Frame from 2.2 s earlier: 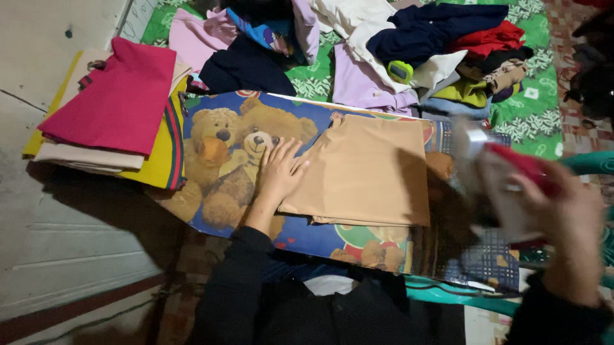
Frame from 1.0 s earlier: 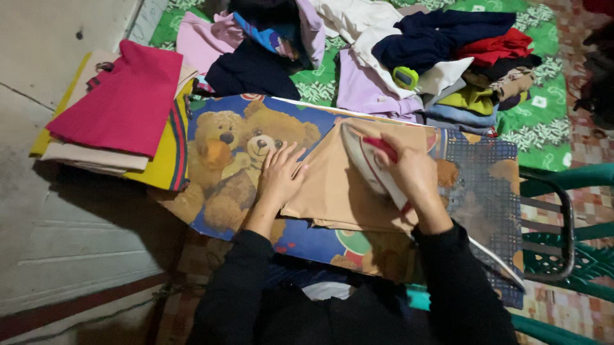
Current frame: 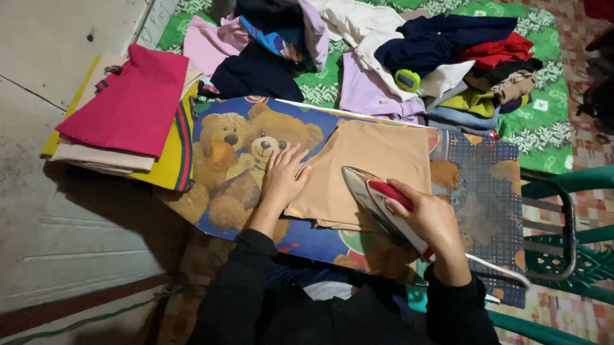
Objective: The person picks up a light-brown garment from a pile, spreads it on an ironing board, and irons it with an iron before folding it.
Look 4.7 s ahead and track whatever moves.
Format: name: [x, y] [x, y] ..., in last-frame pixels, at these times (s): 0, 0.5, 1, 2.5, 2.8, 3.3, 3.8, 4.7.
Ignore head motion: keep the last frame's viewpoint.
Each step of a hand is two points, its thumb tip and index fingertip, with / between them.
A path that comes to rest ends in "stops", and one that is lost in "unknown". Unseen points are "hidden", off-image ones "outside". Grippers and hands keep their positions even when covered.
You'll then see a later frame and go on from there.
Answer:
red and white clothes iron: [386, 204] [386, 204] [383, 204] [410, 159] [395, 174] [397, 169] [396, 164] [354, 184]
left hand: [308, 167]/[306, 150] [309, 167]/[306, 150] [308, 168]/[306, 152] [309, 169]/[306, 152] [309, 170]/[306, 153] [308, 170]/[306, 153] [308, 169]/[306, 153] [297, 160]/[298, 146]
right hand: [387, 202]/[392, 180] [387, 202]/[392, 180] [385, 203]/[388, 181] [410, 149]/[422, 135] [396, 170]/[397, 150] [398, 163]/[406, 144] [395, 157]/[404, 139] [354, 186]/[349, 164]

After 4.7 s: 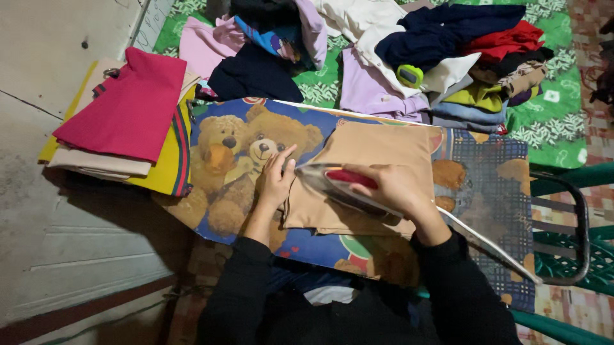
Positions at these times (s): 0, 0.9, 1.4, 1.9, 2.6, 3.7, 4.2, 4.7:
red and white clothes iron: [350, 187] [369, 201] [463, 194] [564, 229] stops
light-brown garment: [365, 175] [365, 175] [365, 175] [365, 175] [365, 175] [382, 180] [376, 182] [373, 182]
left hand: [294, 162]/[294, 147] [307, 175]/[312, 159] [308, 174]/[313, 157] [307, 172]/[311, 154] [301, 188]/[284, 169] [341, 210]/[334, 185] [311, 193]/[301, 169] [325, 206]/[312, 194]
right hand: [352, 188]/[346, 165] [372, 199]/[376, 175] [470, 179]/[487, 164] [578, 211]/[603, 211] [507, 197]/[522, 191] [416, 191]/[414, 183] [317, 237]/[312, 219] [418, 207]/[434, 196]

